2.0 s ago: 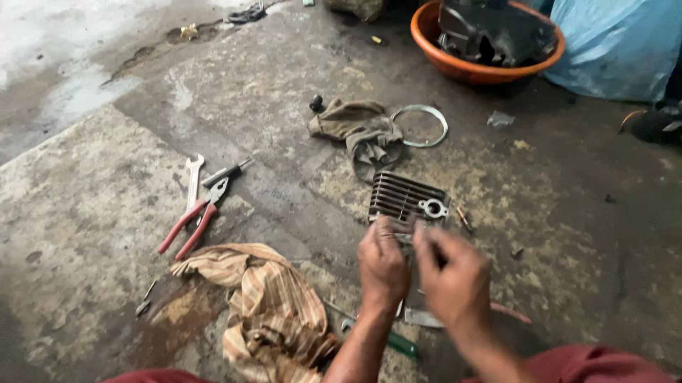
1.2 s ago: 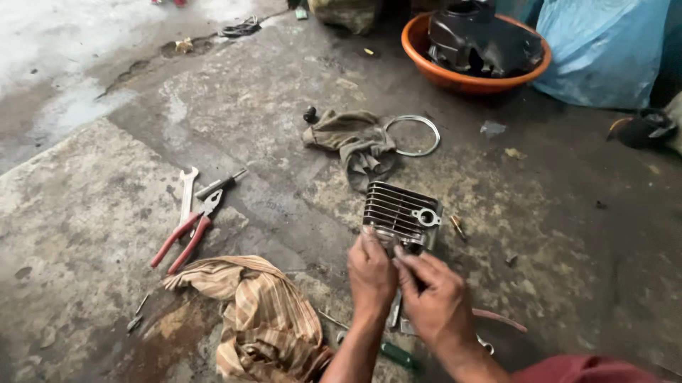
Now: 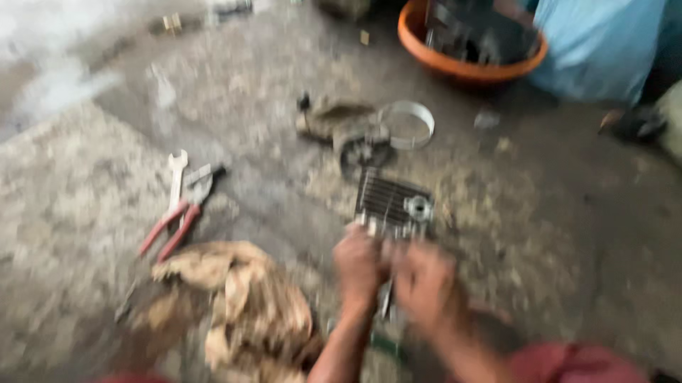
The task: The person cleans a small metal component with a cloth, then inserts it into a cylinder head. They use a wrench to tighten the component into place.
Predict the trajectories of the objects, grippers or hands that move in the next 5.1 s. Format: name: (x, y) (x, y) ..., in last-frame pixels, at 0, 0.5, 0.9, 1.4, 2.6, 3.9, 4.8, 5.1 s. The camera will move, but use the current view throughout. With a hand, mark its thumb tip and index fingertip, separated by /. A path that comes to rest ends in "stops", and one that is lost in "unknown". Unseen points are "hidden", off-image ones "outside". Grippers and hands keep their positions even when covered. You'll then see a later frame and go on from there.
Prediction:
orange striped cloth: (254, 303) (254, 303) (254, 303) (254, 303) (362, 279) (347, 307) (325, 260) (333, 279)
silver flanged tensioner housing: (378, 233) (372, 235) (352, 230) (325, 224) (361, 235) (462, 220) (473, 262) (477, 276)
brass-coloured plunger: (446, 216) (446, 216) (446, 216) (446, 216) hidden hidden hidden (475, 197)
dark sandpaper strip: (382, 222) (382, 228) (407, 217) (397, 308) stops
left hand: (387, 229)/(377, 247) (349, 205)/(374, 228) (390, 228)/(409, 254) (273, 211)/(329, 218) (317, 219)/(362, 216) (330, 265)/(337, 258) (306, 248)/(312, 238) (335, 254)/(337, 263)
right hand: (401, 264)/(405, 265) (403, 250)/(404, 237) (410, 240)/(412, 232) (317, 326)/(324, 301) (409, 225)/(405, 215) (495, 200)/(458, 218) (444, 213)/(455, 202) (466, 199)/(468, 193)

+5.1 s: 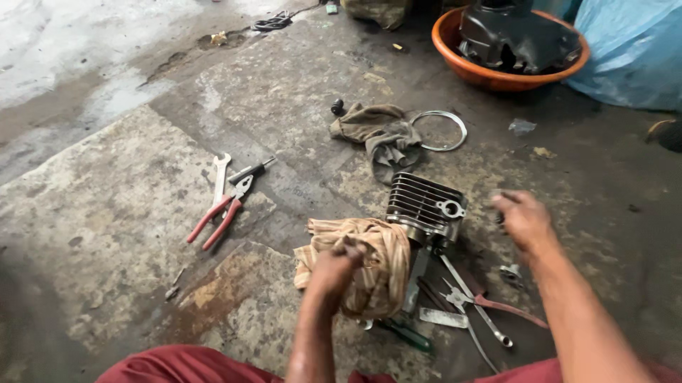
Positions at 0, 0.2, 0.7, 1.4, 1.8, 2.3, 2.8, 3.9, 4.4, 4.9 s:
orange striped cloth: (364, 266) (366, 265) (370, 269) (350, 265) (363, 268) (377, 264) (377, 267) (390, 260) (382, 259) (383, 262)
brass-coloured plunger: (505, 198) (493, 203) (458, 217) (394, 244) (369, 226) (378, 225) (386, 225) hidden hidden hidden
left hand: (364, 247)/(365, 255) (351, 236)/(360, 235) (361, 242)/(361, 235) (381, 244)/(385, 241) (361, 227)/(367, 222) (383, 229)/(372, 223) (392, 228)/(383, 225) (399, 230)/(397, 227) (392, 228)/(388, 219) (385, 223)/(381, 217)
right hand: (496, 199)/(498, 194) (425, 281)/(414, 270) (406, 251)/(399, 249) (396, 254)/(399, 229) (400, 269)/(399, 269) (428, 239)/(404, 224) (411, 234)/(406, 227) (432, 228)/(429, 211) (404, 235)/(396, 222) (402, 234)/(399, 221)

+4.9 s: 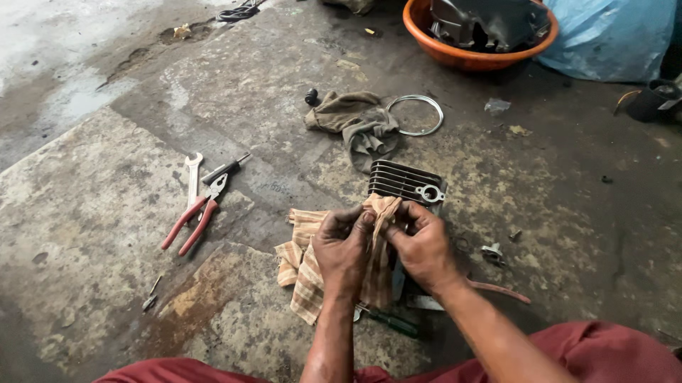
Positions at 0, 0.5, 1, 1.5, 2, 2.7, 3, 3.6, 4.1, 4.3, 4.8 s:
left hand: (367, 215)/(363, 210) (368, 217)/(366, 216) (371, 219)/(363, 206) (382, 227)/(366, 199) (364, 233)/(359, 239) (342, 220)/(345, 214) (339, 216)/(336, 201) (368, 223)/(371, 207) (369, 219)/(365, 204) (367, 216)/(365, 205) (378, 221)/(371, 205)
right hand: (385, 226)/(382, 212) (380, 229)/(379, 213) (390, 224)/(383, 217) (389, 214)/(376, 208) (391, 219)/(383, 210) (378, 221)/(367, 227) (380, 215)/(368, 228) (394, 203)/(374, 206) (393, 221)/(376, 214) (385, 215)/(376, 205) (386, 219)/(378, 207)

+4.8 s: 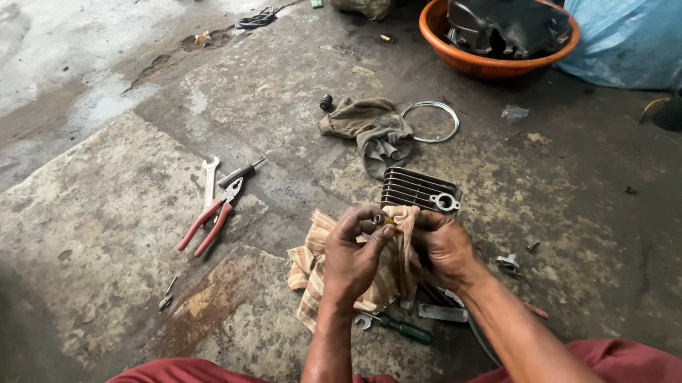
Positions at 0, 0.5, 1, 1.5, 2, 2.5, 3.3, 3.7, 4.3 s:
orange striped cloth: (386, 266) (387, 254) (395, 252) (366, 274) (338, 286) stops
silver flanged tensioner housing: (507, 264) (507, 264) (507, 264) (507, 264) (507, 257) (422, 239) (419, 229) stops
brass-coloured plunger: (384, 220) (379, 213) (343, 210) (331, 208) (383, 231) (432, 252) (430, 235) (481, 203) (436, 218)
left hand: (392, 228)/(385, 212) (372, 218)/(374, 209) (335, 214)/(338, 202) (323, 208)/(332, 203) (380, 231)/(387, 228) (418, 243)/(430, 231) (421, 240)/(426, 221) (423, 240)/(415, 211) (425, 235)/(425, 214)
right hand: (399, 226)/(392, 214) (411, 220)/(402, 203) (430, 208)/(413, 205) (383, 285)/(368, 270) (506, 261)/(517, 237) (437, 257)/(438, 236) (431, 243)/(426, 217) (490, 204)/(481, 187) (442, 228)/(441, 211)

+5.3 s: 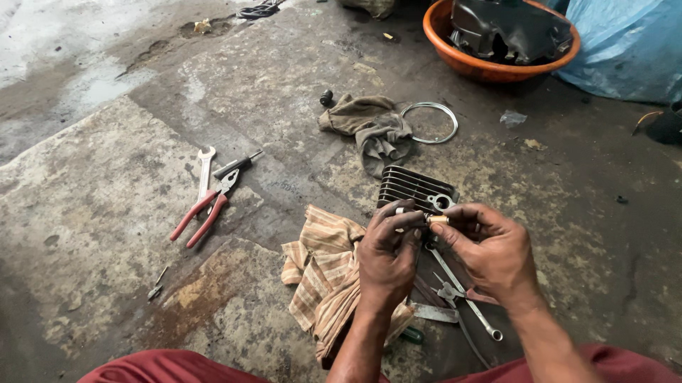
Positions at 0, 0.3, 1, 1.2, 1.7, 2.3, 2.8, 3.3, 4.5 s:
left hand: (418, 230)/(423, 215) (414, 233)/(398, 190) (410, 232)/(406, 197) (412, 230)/(410, 197) (407, 221)/(410, 210) (426, 230)/(422, 215) (421, 227)/(419, 217) (415, 228)/(419, 227) (411, 220)/(419, 219)
right hand: (442, 232)/(445, 216) (441, 230)/(443, 215) (434, 234)/(436, 219) (436, 233)/(436, 220) (442, 231)/(434, 216) (450, 215)/(441, 214) (440, 226)/(434, 217) (435, 225)/(434, 217) (435, 229)/(428, 219)

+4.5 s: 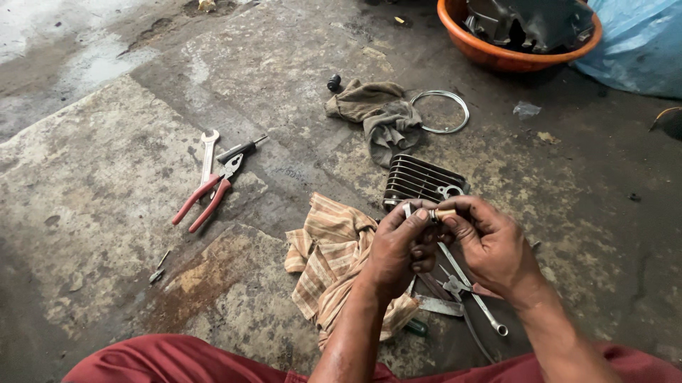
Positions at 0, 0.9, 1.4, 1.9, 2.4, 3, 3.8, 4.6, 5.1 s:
silver flanged tensioner housing: (418, 215) (426, 197) (395, 201) (409, 210) (416, 212) (413, 209) (356, 209) (417, 214) (431, 220)
small dark bolt: (535, 246) (535, 246) (535, 246) (535, 246) (535, 246) (535, 246) hidden (479, 218) (448, 218)
left hand: (421, 211)/(429, 210) (434, 209)/(429, 184) (404, 199)/(407, 189) (420, 208)/(425, 201) (428, 215)/(430, 203) (416, 212)/(423, 198) (376, 205)/(368, 198) (409, 224)/(414, 206) (416, 211)/(427, 202)
right hand: (446, 221)/(438, 211) (438, 231)/(427, 214) (448, 216)/(446, 198) (451, 211)/(450, 192) (440, 226)/(440, 218) (447, 227)/(443, 203) (523, 251)/(522, 230) (481, 235)/(477, 223) (454, 230)/(449, 211)

